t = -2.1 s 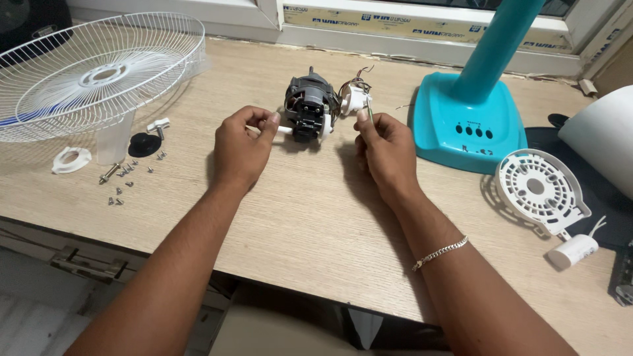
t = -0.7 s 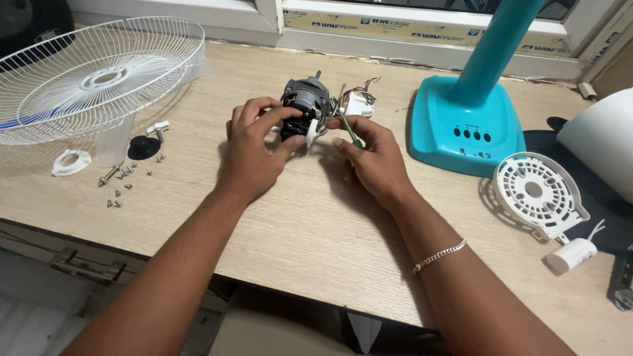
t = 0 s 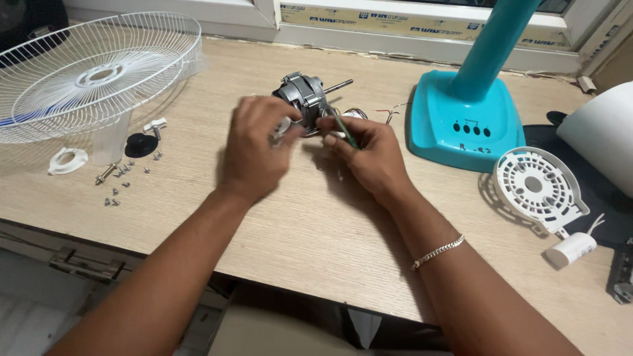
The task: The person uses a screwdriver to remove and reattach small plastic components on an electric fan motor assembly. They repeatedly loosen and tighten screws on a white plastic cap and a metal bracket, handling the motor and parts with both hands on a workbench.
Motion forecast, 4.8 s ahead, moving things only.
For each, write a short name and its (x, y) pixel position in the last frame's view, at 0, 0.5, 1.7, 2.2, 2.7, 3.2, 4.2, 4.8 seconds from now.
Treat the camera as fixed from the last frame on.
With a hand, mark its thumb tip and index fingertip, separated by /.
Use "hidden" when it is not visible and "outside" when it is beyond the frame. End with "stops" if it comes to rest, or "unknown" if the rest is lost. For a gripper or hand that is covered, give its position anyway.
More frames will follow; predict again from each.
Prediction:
green-handled screwdriver: (342, 128) (363, 117) (380, 112) (371, 116) (364, 117) (362, 118) (335, 149) (460, 101)
white plastic fan neck bracket: (351, 117) hidden (353, 109) (353, 109) (349, 108) (343, 106) (349, 117) (349, 117)
curved brass-coloured metal link: (339, 170) (335, 138) (353, 121) (349, 135) (340, 122) (335, 120) (316, 160) (315, 159)
left hand: (300, 130)/(296, 120) (262, 121)/(272, 113) (294, 139)/(291, 119) (296, 135)/(291, 114) (290, 125)/(281, 108) (282, 120)/(273, 96) (279, 122)/(273, 107) (275, 122)/(271, 110)
right hand: (327, 139)/(320, 122) (342, 122)/(338, 108) (362, 117)/(357, 106) (352, 122)/(347, 117) (344, 123)/(339, 117) (338, 130)/(334, 121) (316, 156)/(322, 141) (457, 106)/(455, 94)

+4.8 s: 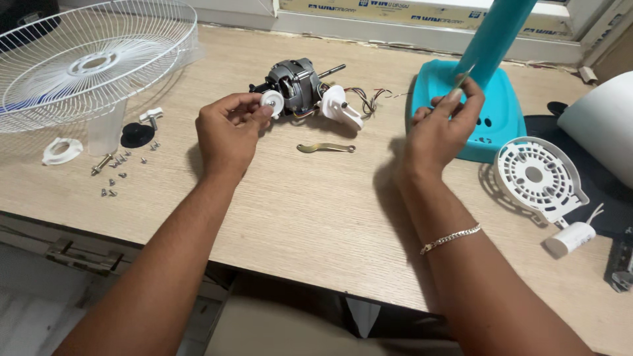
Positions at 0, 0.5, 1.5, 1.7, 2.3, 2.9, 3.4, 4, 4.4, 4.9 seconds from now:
green-handled screwdriver: (459, 86) (381, 96) (316, 126) (316, 125) (317, 122) (315, 121) (314, 119) (312, 119) stops
left hand: (269, 110)/(265, 98) (271, 111)/(268, 99) (273, 111)/(271, 102) (277, 110)/(276, 104) stops
right hand: (455, 92)/(454, 79) (372, 89)/(370, 85) (306, 122)/(304, 130) (306, 118)/(304, 130) (313, 113)/(308, 130) (312, 116)/(311, 121) (309, 123)/(307, 113) stops

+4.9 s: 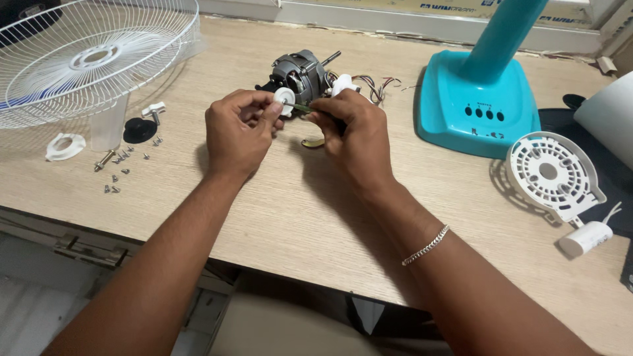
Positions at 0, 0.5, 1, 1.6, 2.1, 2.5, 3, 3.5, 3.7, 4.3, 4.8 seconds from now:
grey electric fan motor: (299, 78) (298, 79) (297, 79) (297, 78) (298, 78) (298, 79) (297, 79) (298, 79) (298, 79) (314, 83) (315, 83)
green-handled screwdriver: (313, 112) (324, 115) (314, 115) (318, 118) (313, 112) (322, 114) (316, 115) (319, 117) (322, 111) (320, 107) (324, 104)
left hand: (279, 105)/(279, 101) (281, 105)/(281, 102) (280, 106)/(281, 104) (282, 106)/(280, 105) (280, 108)/(280, 105) (282, 108)/(280, 105) (281, 107)/(280, 104) (281, 106)/(280, 103) (282, 106)/(280, 102) (297, 112)/(293, 109) (296, 113)/(292, 108)
right hand: (309, 114)/(311, 105) (299, 108)/(309, 102) (303, 119)/(308, 107) (307, 108)/(315, 117) (304, 116)/(309, 106) (304, 101)/(311, 100) (306, 113)/(313, 107) (309, 112)/(315, 111) (310, 113)/(319, 100) (300, 107)/(303, 121) (300, 107)/(306, 109)

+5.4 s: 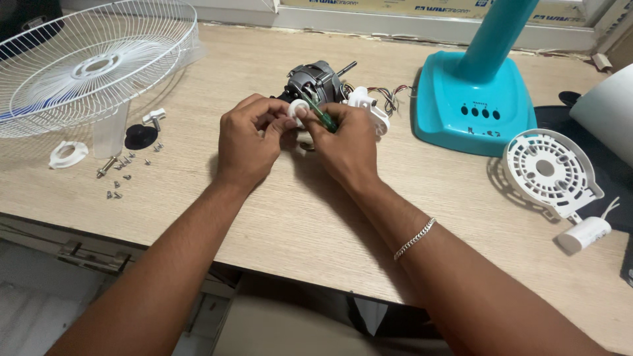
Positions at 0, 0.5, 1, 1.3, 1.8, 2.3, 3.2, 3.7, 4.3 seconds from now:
green-handled screwdriver: (318, 112) (321, 110) (326, 104) (327, 123) (309, 134) (294, 114) (291, 116) (300, 114) (301, 110)
white plastic fan neck bracket: (369, 109) (369, 109) (360, 98) (369, 108) (375, 129) (375, 129) (375, 129) hidden hidden
left hand: (294, 118)/(291, 113) (290, 117)/(291, 112) (283, 112)/(284, 106) (284, 117)/(282, 102) (282, 116)/(274, 106) (274, 121)/(278, 111) (291, 124)/(278, 109) (280, 122)/(283, 114) (283, 119)/(292, 95)
right hand: (302, 115)/(307, 126) (302, 112)/(306, 124) (313, 103)/(312, 97) (330, 135)/(324, 124) (312, 152)/(321, 138) (309, 123)/(307, 111) (307, 122)/(307, 112) (328, 112)/(315, 107) (326, 112)/(314, 104)

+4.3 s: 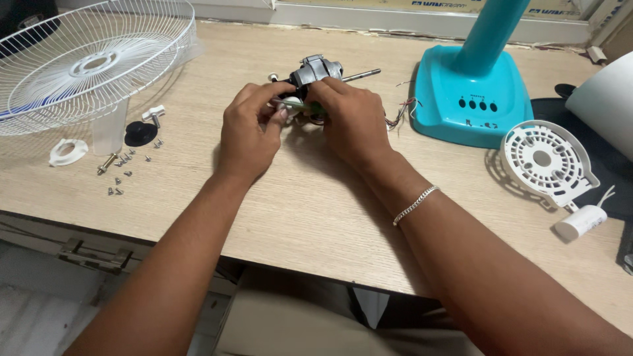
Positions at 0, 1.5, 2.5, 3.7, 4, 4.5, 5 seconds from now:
grey electric fan motor: (313, 77) (312, 82) (312, 83) (335, 101) (334, 97) (327, 106) (327, 108)
green-handled screwdriver: (301, 105) (311, 111) (313, 109) (377, 18) outside (314, 38) (311, 55)
white plastic fan neck bracket: hidden hidden hidden hidden (390, 71) (377, 95) (375, 98)
curved brass-coloured metal link: hidden hidden hidden (349, 42) (353, 23) (323, 73) (313, 83)
left hand: (283, 114)/(292, 89) (279, 127)/(294, 104) (289, 122)/(303, 72) (320, 97)/(320, 82) (320, 94)/(307, 67) (313, 90)/(303, 60) (311, 91)/(290, 70)
right hand: (326, 107)/(313, 99) (329, 112)/(319, 104) (328, 109)/(322, 102) (344, 29)/(355, 30) outside/(357, 3) (314, 70)/(322, 57) (311, 82)/(320, 70)

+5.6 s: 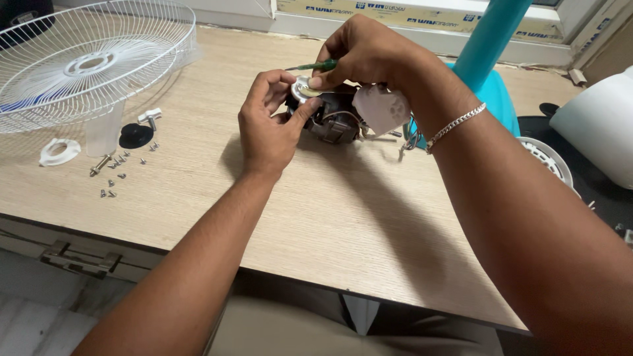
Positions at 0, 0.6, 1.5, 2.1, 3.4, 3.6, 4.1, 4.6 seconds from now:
green-handled screwdriver: (316, 66) (309, 62) (307, 48) (310, 60) (310, 65) (315, 65) (315, 55) (326, 68)
curved brass-coloured metal link: (322, 92) (325, 84) (330, 81) (327, 85) hidden hidden (332, 87) (324, 92)
right hand: (316, 89)/(324, 78) (312, 82)/(318, 68) (306, 68)/(306, 54) (302, 82)/(302, 67) (304, 87)/(303, 71) (306, 88)/(305, 71) (307, 77)/(310, 65) (330, 90)/(330, 74)

